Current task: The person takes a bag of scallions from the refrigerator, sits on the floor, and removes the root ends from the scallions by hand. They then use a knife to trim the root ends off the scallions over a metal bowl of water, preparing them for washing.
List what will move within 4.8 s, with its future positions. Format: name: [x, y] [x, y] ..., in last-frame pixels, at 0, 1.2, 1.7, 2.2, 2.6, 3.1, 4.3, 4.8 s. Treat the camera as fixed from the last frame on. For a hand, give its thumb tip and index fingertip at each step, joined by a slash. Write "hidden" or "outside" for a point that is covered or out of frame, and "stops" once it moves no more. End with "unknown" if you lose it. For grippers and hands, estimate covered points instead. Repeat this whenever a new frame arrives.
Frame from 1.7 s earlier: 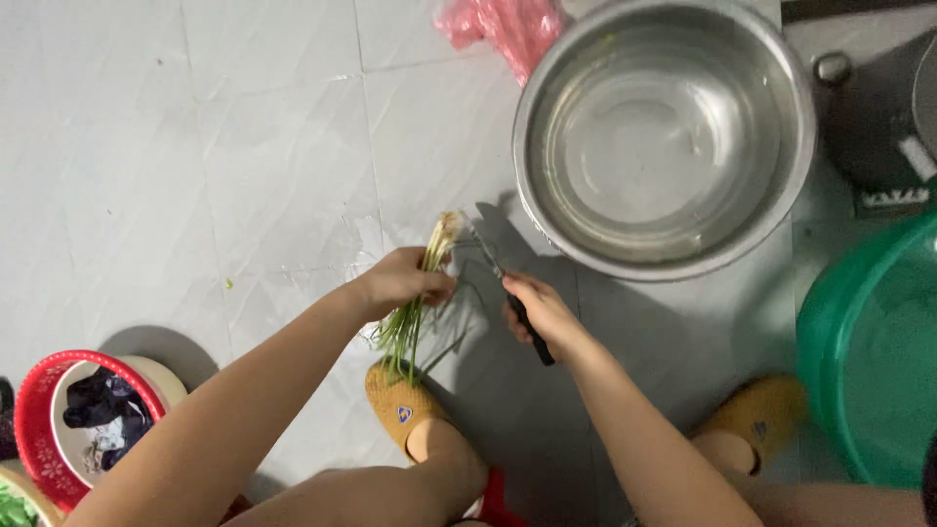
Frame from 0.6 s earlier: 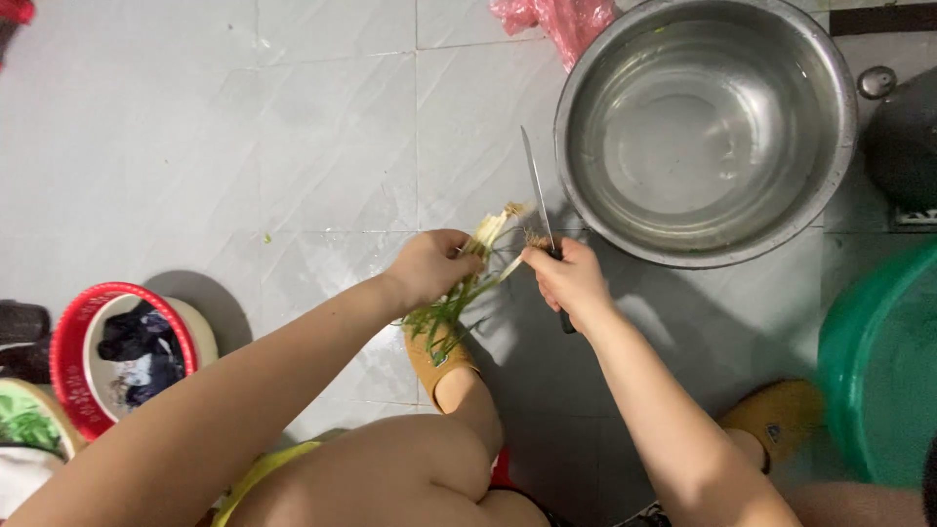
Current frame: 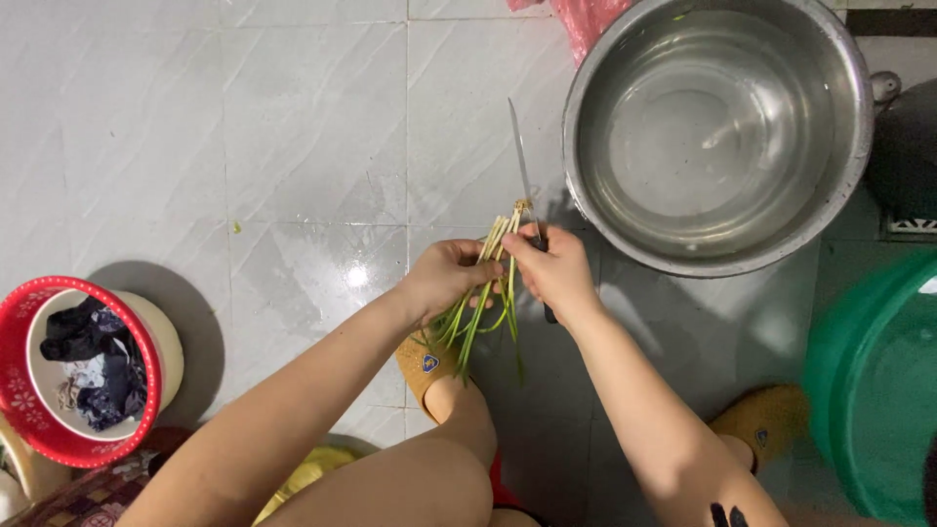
black-handled kitchen knife: [531, 212] [550, 243] [516, 252] [580, 185] [665, 163] [563, 236] [540, 219] [551, 269]
bunch of scallions: [485, 281] [418, 278] [455, 285] [434, 286] [418, 288] [422, 289] [444, 290] [444, 289]
left hand: [498, 269]/[504, 265] [445, 261]/[451, 252] [479, 267]/[477, 245] [463, 266]/[468, 259] [449, 270]/[454, 265] [455, 266]/[464, 264] [477, 262]/[486, 272] [470, 264]/[485, 264]
right hand: [509, 238]/[517, 248] [537, 265]/[540, 270] [487, 269]/[482, 267] [526, 214]/[530, 223] [600, 183]/[599, 195] [588, 222]/[547, 280] [556, 212]/[530, 233] [557, 218]/[537, 244]

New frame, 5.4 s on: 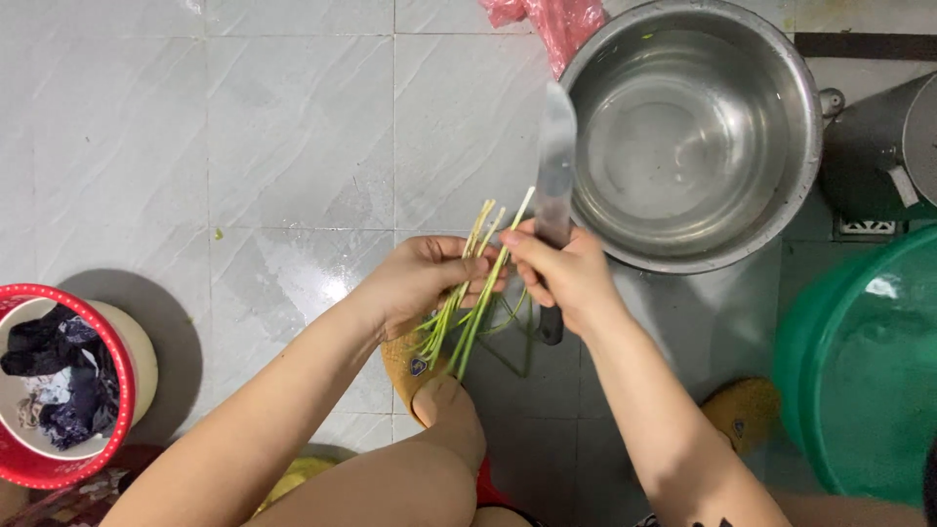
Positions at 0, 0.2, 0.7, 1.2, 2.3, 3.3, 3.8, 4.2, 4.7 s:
black-handled kitchen knife: [552, 215] [584, 198] [616, 188] [575, 205] [616, 196] [569, 215] [677, 180] [635, 208] [565, 223]
bunch of scallions: [460, 285] [442, 282] [442, 276] [487, 282] [456, 276] [457, 274] [434, 281] [403, 259] [455, 284]
left hand: [483, 265]/[497, 258] [470, 247]/[486, 251] [463, 243]/[484, 244] [507, 252]/[515, 253] [504, 272]/[510, 272] [505, 271]/[510, 272] [470, 271]/[477, 277] [436, 241]/[448, 249] [494, 263]/[502, 281]
right hand: [514, 235]/[510, 241] [538, 225]/[532, 230] [567, 218]/[560, 229] [530, 237]/[524, 237] [580, 215]/[559, 229] [525, 256]/[527, 259] [607, 202]/[609, 209] [583, 223]/[587, 227] [511, 247]/[516, 253]

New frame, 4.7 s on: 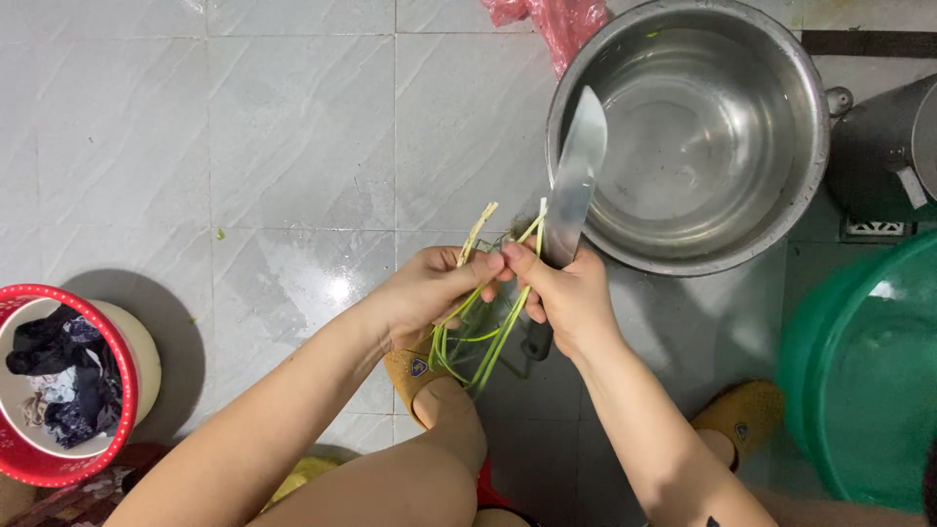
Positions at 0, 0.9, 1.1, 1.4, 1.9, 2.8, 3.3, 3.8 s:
black-handled kitchen knife: [565, 224] [556, 218] [551, 219] [560, 215] [552, 217] [632, 196] [572, 213] [591, 205]
bunch of scallions: [455, 285] [451, 281] [448, 280] [445, 279] [447, 282] [435, 282] [455, 288] [441, 287]
left hand: [494, 265]/[502, 282] [502, 272]/[503, 288] [501, 272]/[497, 279] [499, 270]/[496, 274] [504, 272]/[497, 274] [483, 267]/[484, 270] [493, 268]/[500, 282] [484, 275]/[496, 285]
right hand: [511, 248]/[516, 255] [515, 250]/[513, 258] [516, 253]/[514, 261] [517, 254]/[517, 261] [513, 260]/[513, 264] [567, 225]/[568, 229] [523, 244]/[529, 254] [551, 223]/[540, 243]

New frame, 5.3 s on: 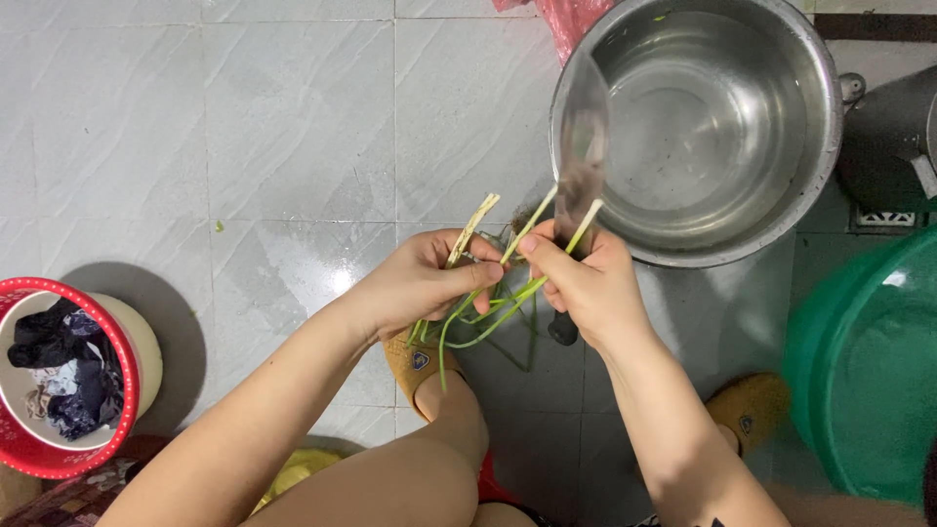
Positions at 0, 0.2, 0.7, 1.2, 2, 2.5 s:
black-handled kitchen knife: [575, 201] [609, 190] [674, 195] [541, 250] [562, 258] [560, 168]
bunch of scallions: [444, 277] [441, 280] [311, 266] [473, 285] [478, 277] [478, 277]
left hand: [497, 270]/[501, 270] [488, 272]/[493, 272] [351, 239]/[355, 242] [493, 278]/[490, 256] [396, 183]/[476, 253] [329, 335]/[356, 103]
right hand: [532, 240]/[533, 247] [555, 226]/[556, 234] [628, 255]/[629, 259] [516, 258]/[517, 260] [548, 289]/[566, 255] [606, 387]/[616, 351]

